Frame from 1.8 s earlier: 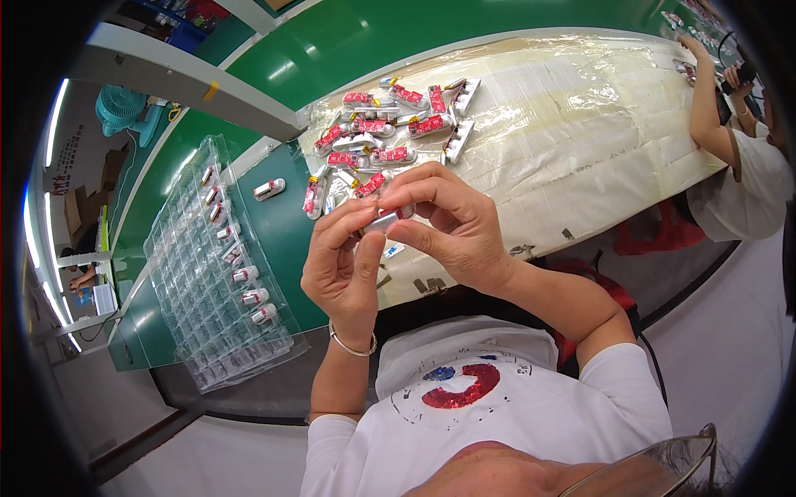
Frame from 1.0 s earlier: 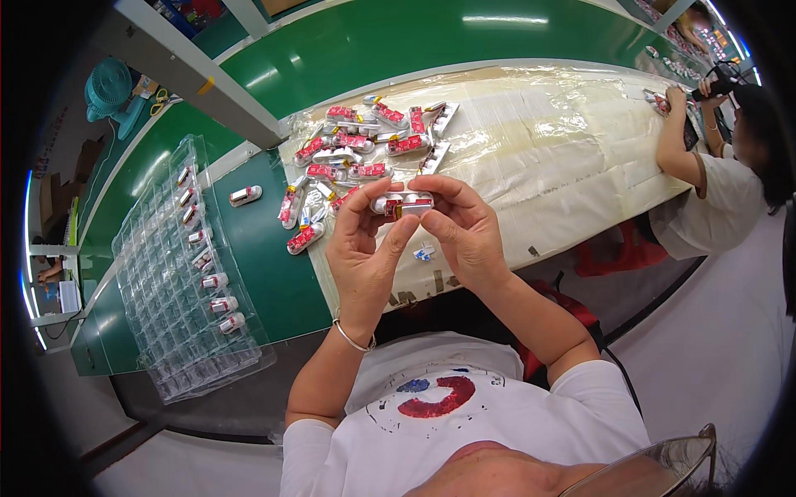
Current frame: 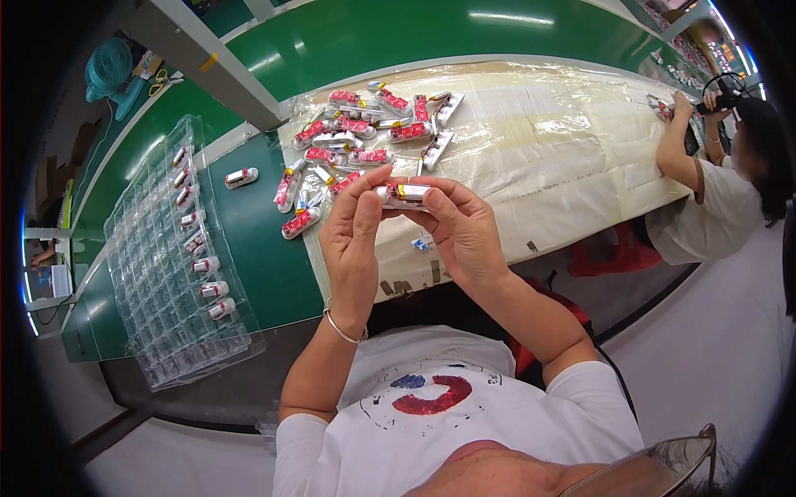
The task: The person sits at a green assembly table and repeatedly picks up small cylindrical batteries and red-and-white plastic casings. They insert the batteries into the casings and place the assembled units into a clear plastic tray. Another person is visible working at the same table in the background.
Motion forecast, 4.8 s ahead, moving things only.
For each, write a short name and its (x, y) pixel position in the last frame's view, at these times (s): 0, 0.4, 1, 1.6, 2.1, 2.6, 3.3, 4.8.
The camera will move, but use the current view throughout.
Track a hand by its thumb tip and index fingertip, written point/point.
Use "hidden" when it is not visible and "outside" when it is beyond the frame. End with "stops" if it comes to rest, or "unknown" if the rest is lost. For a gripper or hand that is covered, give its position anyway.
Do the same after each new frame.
red-and-white casing with silver battery: (403, 195) (410, 192) (412, 193) (424, 180) (418, 192) (432, 218) (408, 199) (435, 203)
white plastic casing with battery: (448, 108) (448, 108) (448, 108) (448, 108) (448, 108) (448, 108) (449, 112) (625, 133)
left hand: (384, 198)/(386, 173) (402, 197)/(396, 173) (418, 205)/(410, 178) (400, 186)/(395, 160) (417, 201)/(405, 168) (433, 229)/(418, 195) (390, 197)/(391, 180) (423, 205)/(420, 183)
right hand: (433, 192)/(414, 180) (429, 188)/(419, 168) (427, 197)/(420, 180) (451, 181)/(434, 163) (441, 197)/(432, 177) (446, 233)/(444, 202) (456, 121)/(446, 89) (530, 159)/(538, 134)

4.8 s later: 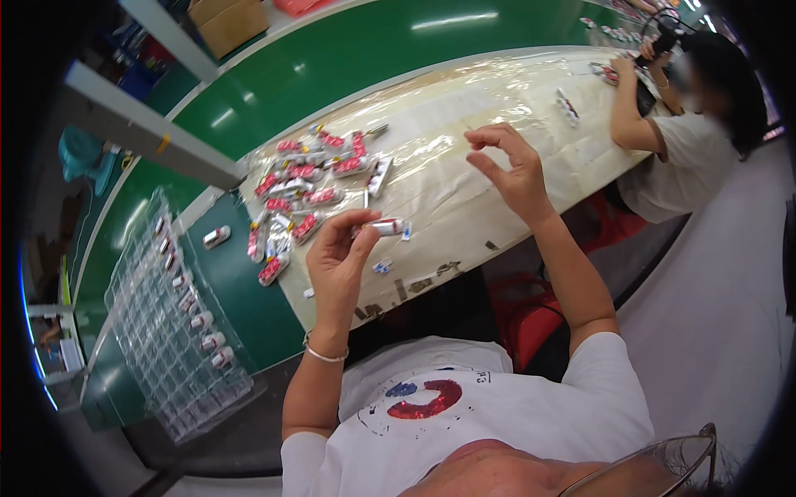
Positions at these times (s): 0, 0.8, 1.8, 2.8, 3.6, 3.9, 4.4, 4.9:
red-and-white casing with silver battery: (384, 227) (360, 244) (355, 222) (151, 221) hidden hidden hidden hidden
red-and-white casing with dangling battery: (358, 144) (358, 144) (358, 144) (358, 144) (358, 144) (358, 144) (376, 130) (411, 101)
left hand: (373, 232)/(367, 212) (359, 257)/(349, 237) (353, 230)/(337, 206) (141, 221)/(140, 220) (266, 227)/(266, 211) (359, 202)/(358, 181) (363, 156)/(334, 118) (381, 154)/(353, 109)
right hand: (468, 162)/(470, 135) (365, 253)/(362, 231) (372, 235)/(369, 211) (389, 203)/(386, 195) (369, 139)/(366, 128) (395, 113)/(389, 104) (398, 132)/(391, 122) (423, 102)/(414, 94)

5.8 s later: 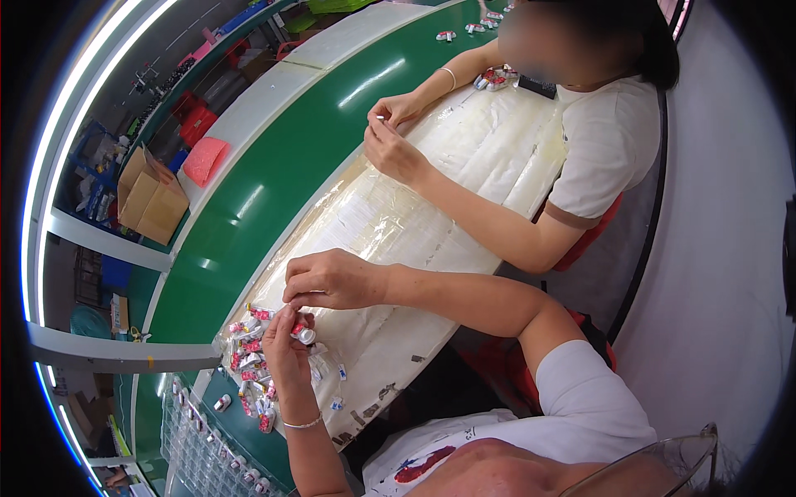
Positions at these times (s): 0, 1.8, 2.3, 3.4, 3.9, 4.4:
red-and-white casing with dangling battery: (302, 332) (314, 349) stops
left hand: (285, 310)/(293, 303) (293, 336)/(304, 342) stops
right hand: (296, 308)/(294, 299) (302, 325)/(300, 319) stops

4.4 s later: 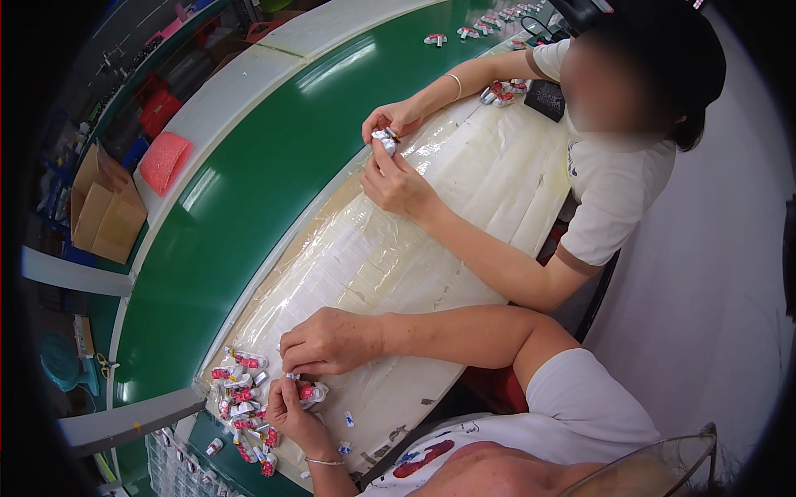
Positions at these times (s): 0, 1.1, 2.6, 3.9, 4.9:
red-and-white casing with dangling battery: (312, 393) hidden hidden (287, 356) (295, 378)
left hand: (283, 379)/(298, 383) (374, 178)/(374, 167) (356, 177)/(352, 162) (267, 333)/(264, 318) (267, 361)/(274, 355)
right hand: (301, 375)/(297, 369) (284, 337)/(278, 322) (283, 332)/(279, 317) (288, 340)/(279, 330) (293, 366)/(284, 359)

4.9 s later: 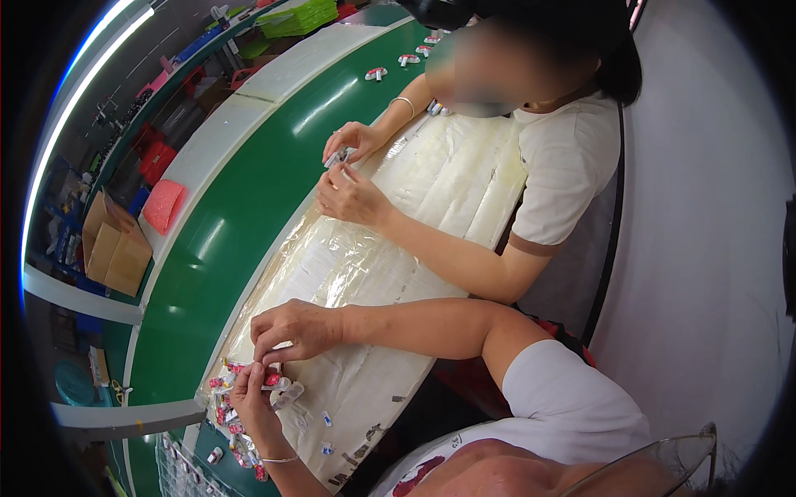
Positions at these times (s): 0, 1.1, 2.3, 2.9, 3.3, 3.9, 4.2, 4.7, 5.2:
red-and-white casing with dangling battery: (276, 379) (285, 404) (290, 393) (304, 421) stops
assembled white casing with silver battery: hidden hidden (211, 493) (211, 493) (210, 488) (231, 383) (251, 323) (263, 270) (274, 243)
left hand: (253, 366)/(260, 362) (267, 390)/(273, 387) (310, 397)/(305, 390) (217, 496)/(206, 490) (210, 489)/(203, 483) (243, 386)/(231, 374) (260, 325)/(237, 310) (270, 282)/(248, 264) (273, 273)/(276, 248)
right hand: (272, 366)/(264, 360) (284, 386)/(287, 380) (279, 332)/(281, 335) (289, 317)/(285, 329) (290, 316)/(286, 327) (274, 352)/(255, 336) (266, 323)/(248, 303) (280, 260)/(266, 251) (294, 238)/(284, 230)

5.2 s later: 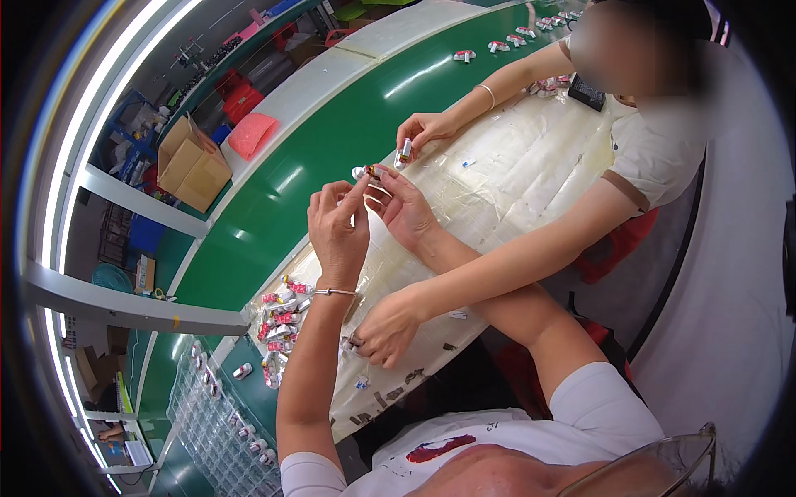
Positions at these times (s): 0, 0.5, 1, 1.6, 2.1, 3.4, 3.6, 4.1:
assembled white casing with silver battery: (367, 173) (372, 172) (374, 169) (374, 172) (360, 180) (341, 206) stops
left hand: (360, 201)/(368, 177) (356, 195)/(369, 165) (358, 187)/(369, 159) (318, 227)/(313, 201) (313, 282)/(312, 266) (343, 301)/(344, 291) stops
right hand: (385, 175)/(377, 167) (389, 172)/(381, 164) (392, 169)/(381, 165) (390, 167)/(379, 168) (372, 181)/(368, 174) (351, 208)/(345, 197) stops

